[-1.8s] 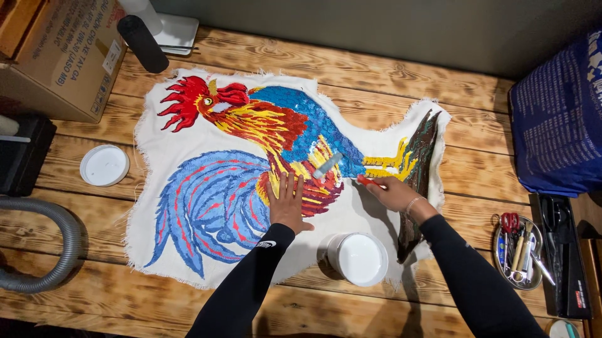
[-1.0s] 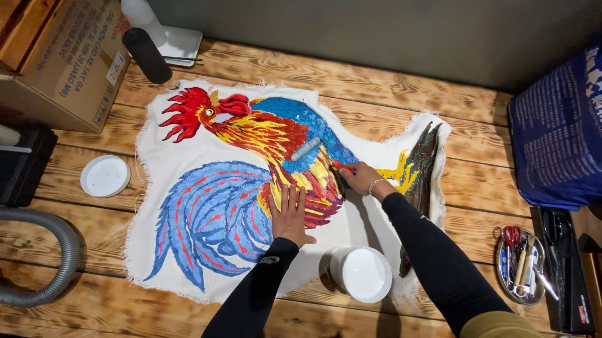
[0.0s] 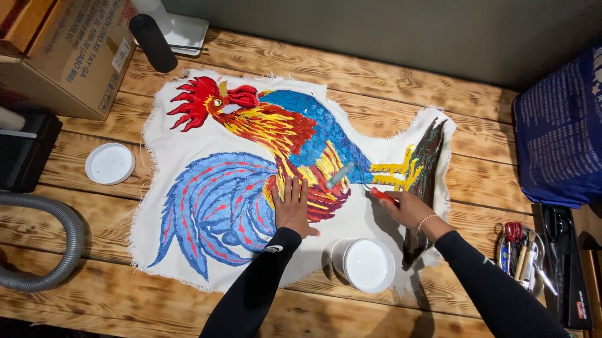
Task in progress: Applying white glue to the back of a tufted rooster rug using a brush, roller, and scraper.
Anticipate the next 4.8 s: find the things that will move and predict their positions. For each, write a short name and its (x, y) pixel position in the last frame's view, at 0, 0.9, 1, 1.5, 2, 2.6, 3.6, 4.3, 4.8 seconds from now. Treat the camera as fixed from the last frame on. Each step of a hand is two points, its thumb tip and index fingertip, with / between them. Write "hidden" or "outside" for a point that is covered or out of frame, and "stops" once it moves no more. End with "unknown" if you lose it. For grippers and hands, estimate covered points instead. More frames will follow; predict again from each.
small paint roller with red handle: (341, 174) (335, 159) (331, 162) (322, 166) (339, 168) (332, 159) (359, 186) (343, 181) (386, 240)
left hand: (319, 236)/(303, 180) (317, 236)/(304, 181) (318, 236)/(304, 181) (318, 236)/(304, 180) (317, 237)/(304, 180) (319, 237)/(304, 180) (319, 237)/(305, 181) (319, 237)/(304, 184) (320, 250)/(315, 195)
right hand: (383, 202)/(383, 196) (375, 196)/(377, 188) (373, 198)/(376, 184) (367, 201)/(366, 184) (376, 202)/(379, 193) (367, 191)/(369, 187) (406, 209)/(403, 204) (383, 207)/(384, 202) (446, 306)/(446, 281)

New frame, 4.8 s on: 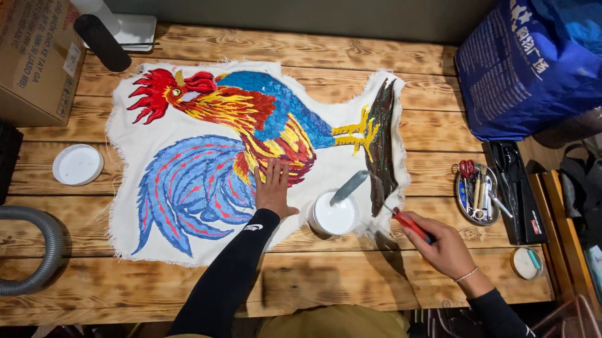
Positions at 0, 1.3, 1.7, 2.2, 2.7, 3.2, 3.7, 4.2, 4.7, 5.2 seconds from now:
small paint roller with red handle: (350, 187) (364, 197) (352, 132) (331, 114) (323, 112) (338, 117) (335, 125) (342, 114) (320, 101) (307, 97)
right hand: (407, 232)/(405, 211) (425, 240)/(407, 251) (395, 179)/(378, 186) (356, 149)/(358, 146) (348, 145)/(352, 146) (361, 152)/(364, 152) (363, 159)/(367, 156) (368, 149)/(371, 148) (346, 134)/(351, 134) (335, 128)/(341, 126)

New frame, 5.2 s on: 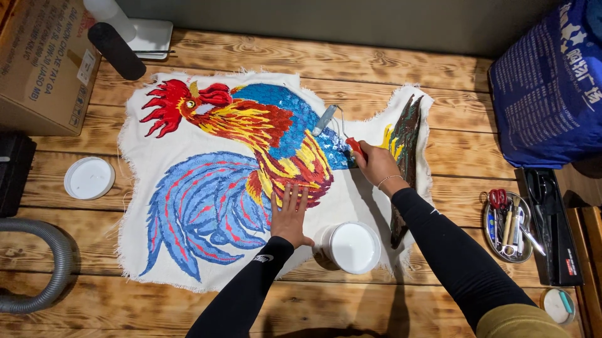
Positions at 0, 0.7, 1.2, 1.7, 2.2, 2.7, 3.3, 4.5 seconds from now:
small paint roller with red handle: (325, 119) (320, 112) (325, 121) (338, 119) (322, 104) (360, 158) (354, 240) (357, 145)
left hand: (312, 248)/(304, 188) (313, 246)/(303, 187) (313, 246)/(303, 187) (314, 247)/(303, 188) (314, 246)/(303, 187) (314, 248)/(306, 189) (311, 253)/(311, 197) (311, 217)/(297, 179)
right hand: (354, 153)/(360, 150) (349, 147)/(354, 143) (361, 156)/(362, 140) (370, 158)/(372, 145) (348, 135)/(352, 134) (411, 206)/(413, 193) (419, 283)/(418, 263) (398, 185)/(394, 194)

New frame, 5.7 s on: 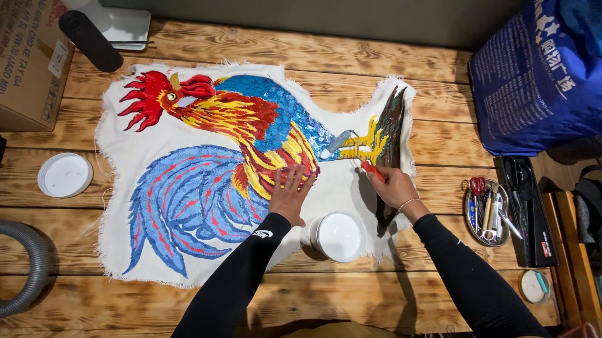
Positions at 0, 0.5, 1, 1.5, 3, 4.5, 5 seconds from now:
small paint roller with red handle: (338, 143) (346, 133) (347, 130) (327, 141) (293, 103) (267, 115) (267, 119)
right hand: (368, 174)/(372, 170) (375, 168)/(379, 162) (374, 165)/(378, 160) (362, 178)/(368, 170) (324, 133)/(329, 134) (303, 133)/(308, 132) (305, 131)/(309, 130)

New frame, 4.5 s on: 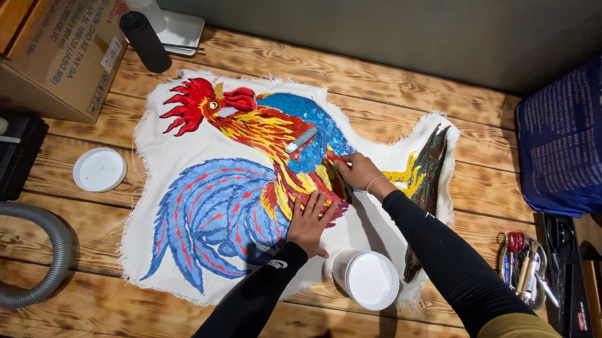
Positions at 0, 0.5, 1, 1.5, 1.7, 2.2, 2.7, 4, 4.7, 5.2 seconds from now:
small paint roller with red handle: (303, 140) (302, 144) (303, 137) (309, 149) (298, 139) (282, 142) (306, 132) (307, 149) (304, 140) (306, 141)
right hand: (337, 164)/(341, 162) (339, 162)/(342, 161) (338, 159)/(341, 161) (349, 167)/(351, 166) (334, 163)/(337, 159) (322, 159)/(324, 156) (339, 157)/(343, 155) (344, 174)/(347, 171) (341, 166)/(344, 165) (343, 167)/(345, 165)

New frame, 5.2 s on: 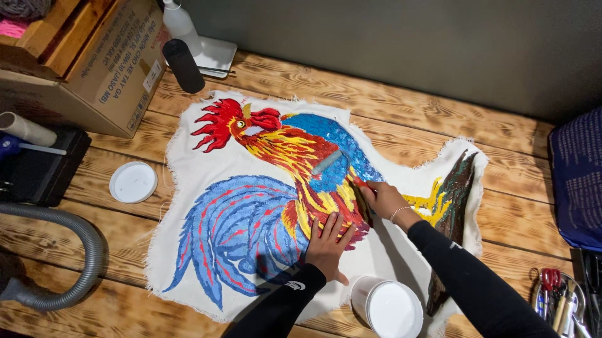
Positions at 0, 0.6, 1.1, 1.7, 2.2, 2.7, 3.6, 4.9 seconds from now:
small paint roller with red handle: (327, 162) (322, 156) (316, 155) (400, 180) (406, 216) (414, 198) (400, 197) (384, 190)
left hand: (347, 284)/(352, 223) (347, 284)/(353, 223) (348, 285)/(352, 223) (351, 287)/(367, 230) (373, 264)/(386, 242) (372, 259)/(385, 246) (369, 263)/(383, 247) (369, 263)/(384, 249)
right hand: (363, 190)/(365, 187) (355, 183)/(359, 184) (348, 182)/(351, 182) (452, 231)/(454, 221) (474, 248)/(464, 229) (463, 239)/(463, 255) (421, 239)/(413, 253) (417, 224)/(419, 243)

